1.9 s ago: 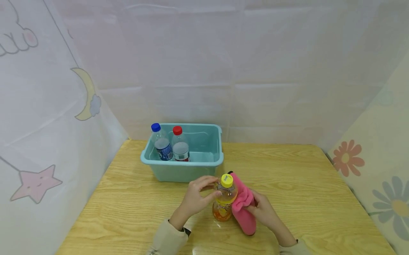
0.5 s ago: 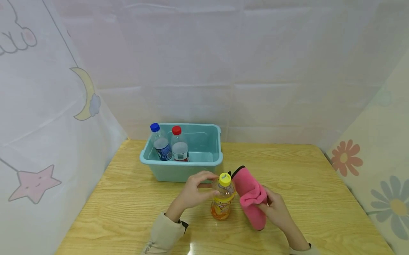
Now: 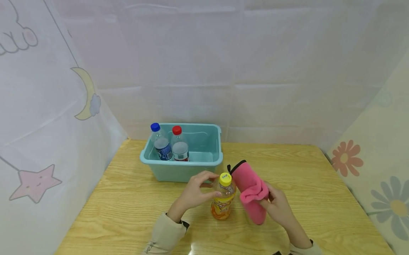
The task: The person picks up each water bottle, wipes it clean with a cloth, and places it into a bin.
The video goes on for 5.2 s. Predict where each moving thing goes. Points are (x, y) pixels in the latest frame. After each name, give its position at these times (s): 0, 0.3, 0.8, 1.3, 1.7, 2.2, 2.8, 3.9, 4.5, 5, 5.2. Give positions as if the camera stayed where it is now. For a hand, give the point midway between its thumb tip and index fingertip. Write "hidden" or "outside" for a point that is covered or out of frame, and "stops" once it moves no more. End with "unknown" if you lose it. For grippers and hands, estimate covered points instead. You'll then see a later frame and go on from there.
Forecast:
pink cloth with black trim: (251, 192) (251, 189) (247, 186) (244, 188) (243, 191) (242, 197) (243, 203) (251, 189) (244, 186) (242, 188) (242, 190)
right hand: (260, 190) (260, 188) (256, 184) (251, 186) (249, 188) (247, 194) (245, 198) (261, 187) (253, 184) (249, 184) (248, 186)

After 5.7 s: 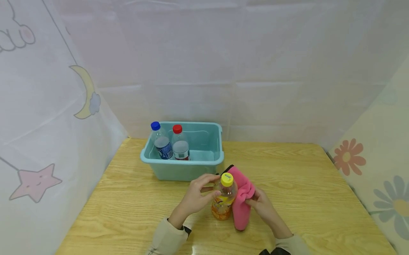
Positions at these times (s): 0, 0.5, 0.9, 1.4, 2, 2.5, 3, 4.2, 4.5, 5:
bottle with yellow cap: (224, 198) (224, 197) (224, 198) (223, 198) (224, 197) (219, 197) (209, 196) (194, 177) (193, 165) (199, 145)
pink cloth with black trim: (242, 196) (243, 202) (260, 201) (283, 208) (276, 220) (283, 219) stops
left hand: (225, 185) (225, 185) (225, 185) (224, 185) (228, 188) (222, 189) (213, 188) (195, 169) (192, 155) (197, 132)
right hand: (247, 192) (247, 195) (267, 195) (289, 202) (275, 214) (267, 201) (242, 176) (224, 158) stops

